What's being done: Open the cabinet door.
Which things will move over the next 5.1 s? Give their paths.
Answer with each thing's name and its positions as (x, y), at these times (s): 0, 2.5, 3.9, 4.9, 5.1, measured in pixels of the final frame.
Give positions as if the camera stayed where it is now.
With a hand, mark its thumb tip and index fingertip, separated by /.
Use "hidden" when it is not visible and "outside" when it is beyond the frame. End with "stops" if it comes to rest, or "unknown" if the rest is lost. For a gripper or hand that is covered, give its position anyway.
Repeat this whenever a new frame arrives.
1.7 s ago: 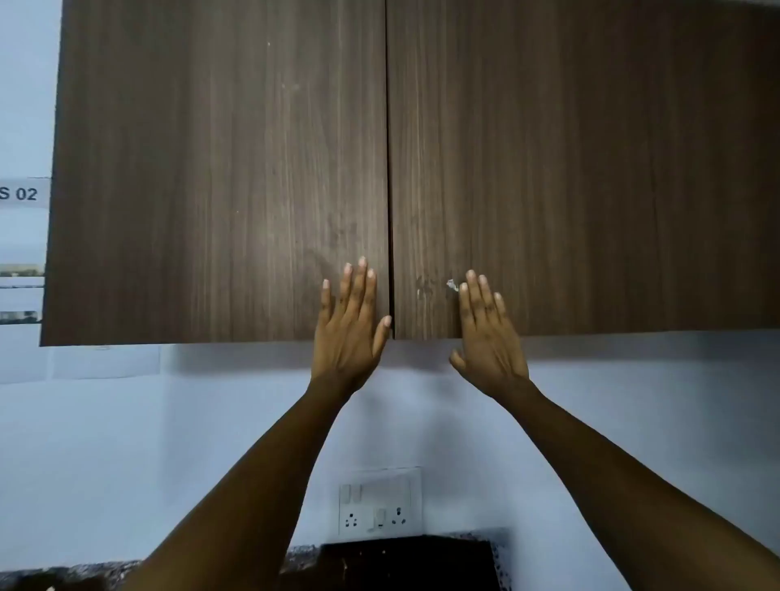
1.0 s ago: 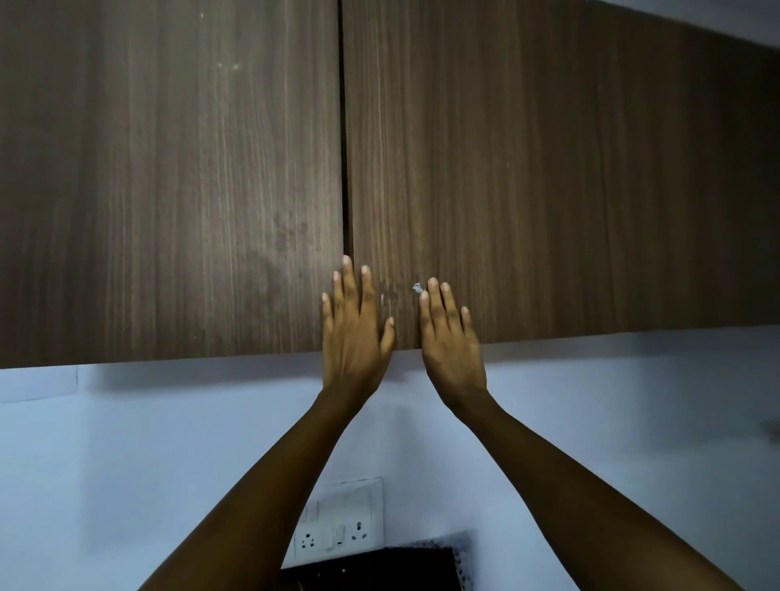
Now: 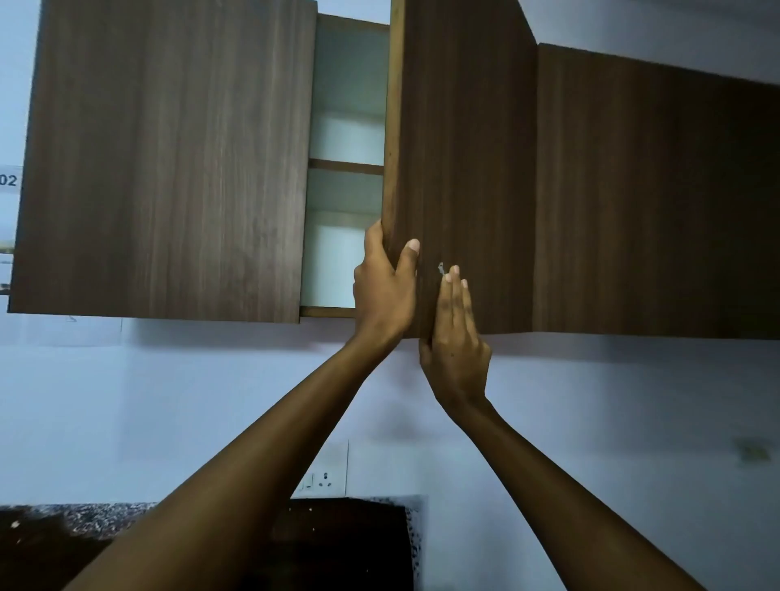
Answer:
wooden cabinet door: (463, 165) (621, 186) stops
wooden cabinet door: (168, 158) (168, 158) (185, 181) (172, 167) (168, 158)
left hand: (412, 236)/(390, 216) (646, 335)/(659, 303) (300, 311)/(260, 271) (283, 316)/(239, 267) (266, 317)/(222, 261)
right hand: (429, 328)/(447, 277) (609, 392)/(602, 396) (285, 265)/(286, 267) (264, 258)/(272, 267) (247, 252)/(258, 263)

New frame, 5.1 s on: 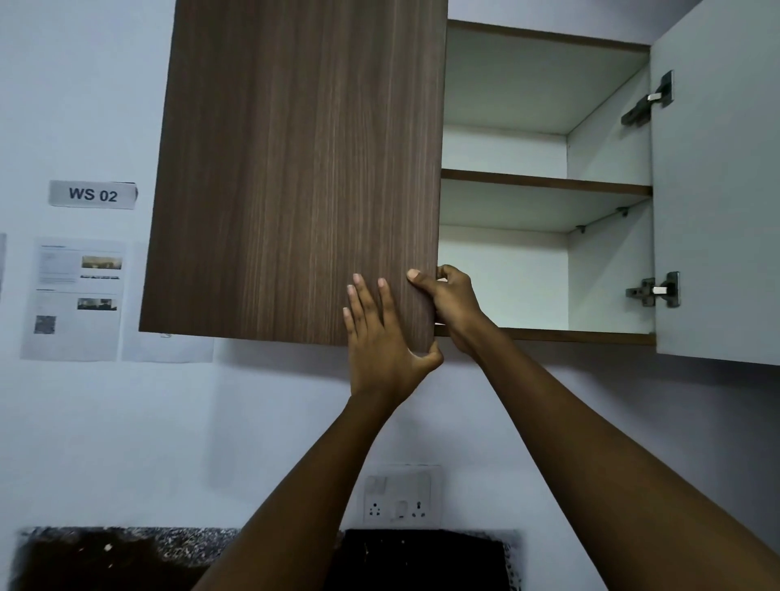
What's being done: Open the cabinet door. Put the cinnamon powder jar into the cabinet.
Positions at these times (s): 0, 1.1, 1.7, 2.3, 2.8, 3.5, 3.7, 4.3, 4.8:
wooden cabinet door: (299, 168) (172, 74) outside outside outside (81, 315) stops
left hand: (438, 340)/(377, 277) (190, 354)/(168, 219) outside outside outside outside outside outside unknown
right hand: (409, 267)/(418, 279) (189, 197)/(254, 201) outside outside outside outside outside unknown

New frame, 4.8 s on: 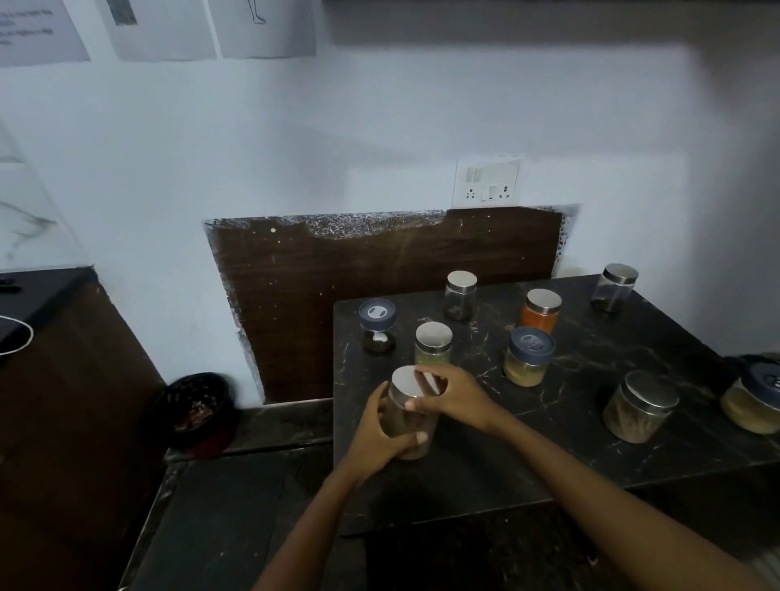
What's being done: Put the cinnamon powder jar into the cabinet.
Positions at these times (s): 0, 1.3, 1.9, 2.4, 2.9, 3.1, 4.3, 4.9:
silver-lidded glass cinnamon jar: (412, 412) (495, 371) (503, 356) (504, 350) (536, 325) (556, 306) outside outside
left hand: (427, 439)/(392, 383) (484, 359)/(461, 343) (482, 345)/(470, 345) (471, 343)/(490, 345) (496, 322)/(529, 328) (517, 303)/(551, 309) outside (408, 42)/outside
right hand: (407, 403)/(413, 363) (497, 320)/(486, 328) (509, 309)/(489, 314) (523, 304)/(513, 310) (541, 280)/(541, 284) (557, 258)/(559, 262) outside outside

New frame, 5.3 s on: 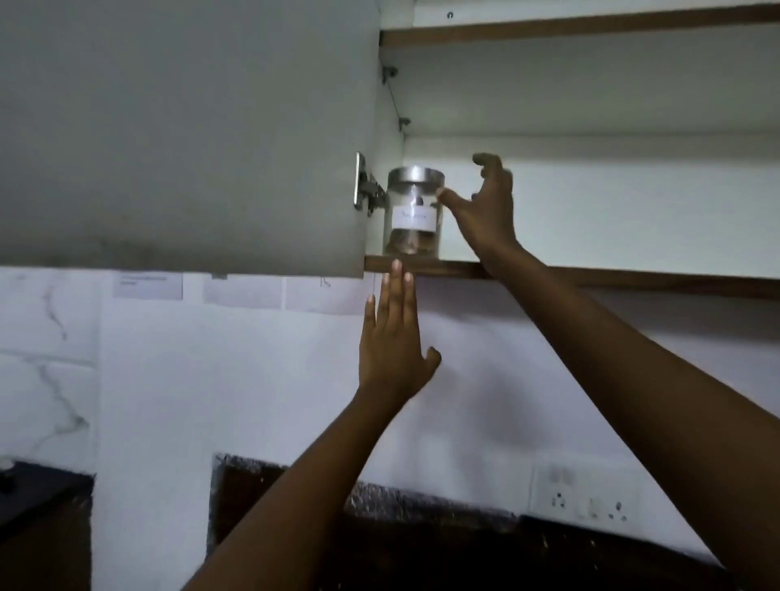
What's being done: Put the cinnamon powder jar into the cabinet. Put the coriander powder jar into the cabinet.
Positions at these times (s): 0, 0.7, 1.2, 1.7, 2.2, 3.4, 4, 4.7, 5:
left hand: (437, 344)/(405, 274) outside outside unknown
right hand: (438, 192)/(467, 165) outside outside unknown

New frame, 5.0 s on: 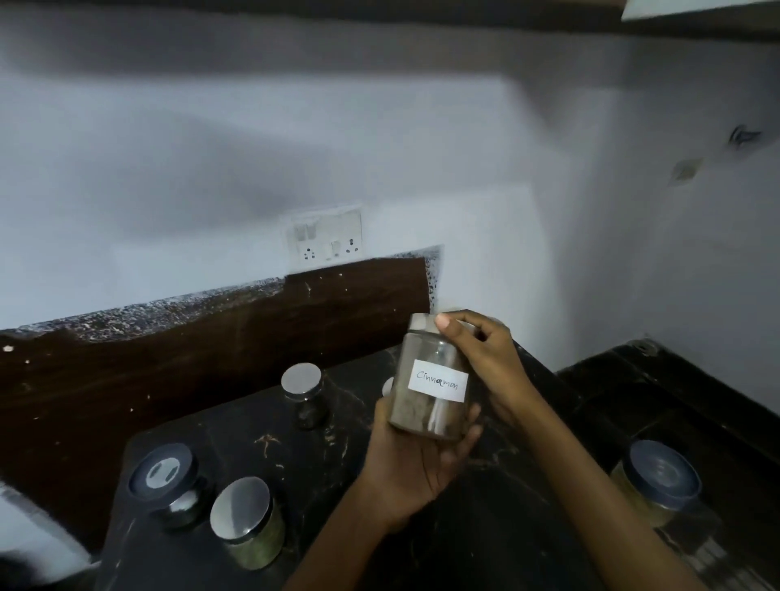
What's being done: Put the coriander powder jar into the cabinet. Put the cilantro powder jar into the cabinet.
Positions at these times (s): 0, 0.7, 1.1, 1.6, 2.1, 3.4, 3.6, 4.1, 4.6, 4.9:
silver-lidded glass cinnamon jar: (433, 377) outside outside outside stops
grey-lidded coriander powder jar: (654, 484) (654, 484) (654, 484) (654, 484) (654, 484) (654, 484) (652, 474) (634, 474) (591, 433) (538, 396)
left hand: (405, 384)/(468, 394) outside (134, 60)/outside (145, 70)/outside (138, 59)/outside (577, 382)/(591, 380) (602, 422)/(613, 417) (601, 441)/(606, 438) (574, 426)/(562, 399) (520, 390)/(516, 374)
right hand: (436, 316)/(430, 320) outside outside outside outside (645, 402)/(635, 389) (647, 450)/(641, 423) (640, 480)/(631, 426) (593, 422)/(585, 388) (541, 365)/(527, 361)

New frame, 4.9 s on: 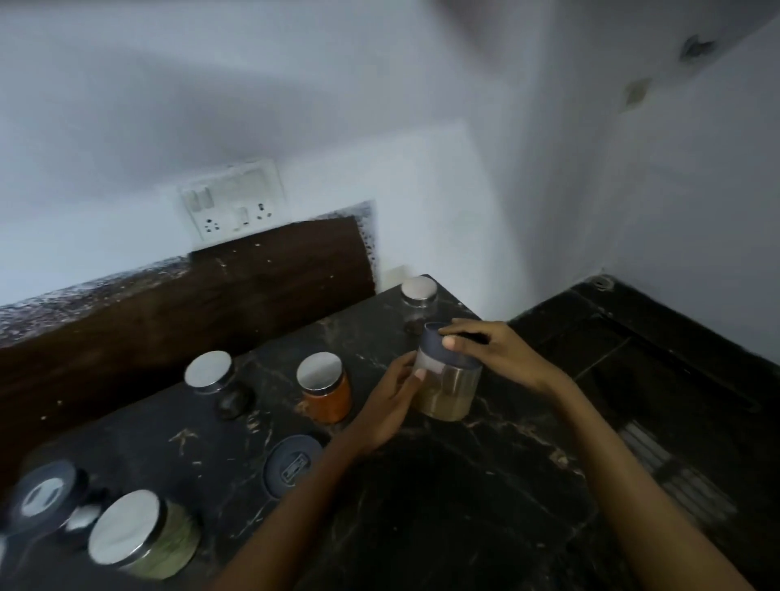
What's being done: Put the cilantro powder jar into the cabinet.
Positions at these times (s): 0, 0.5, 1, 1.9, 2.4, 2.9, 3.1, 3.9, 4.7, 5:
grey-lidded coriander powder jar: (447, 372) (344, 344) (324, 343) (295, 326) (285, 323) (284, 331) (276, 326) outside outside outside
left hand: (423, 370)/(425, 349) (331, 353)/(334, 331) (331, 367)/(322, 332) (292, 334)/(311, 323) (273, 335)/(327, 333) (264, 332)/(319, 334) (253, 335)/(321, 333) outside outside outside
right hand: (441, 341)/(432, 335) (349, 281)/(346, 307) (327, 275)/(344, 308) (320, 282)/(317, 281) (324, 278)/(311, 280) (304, 280)/(304, 281) (310, 277)/(298, 277) outside outside outside

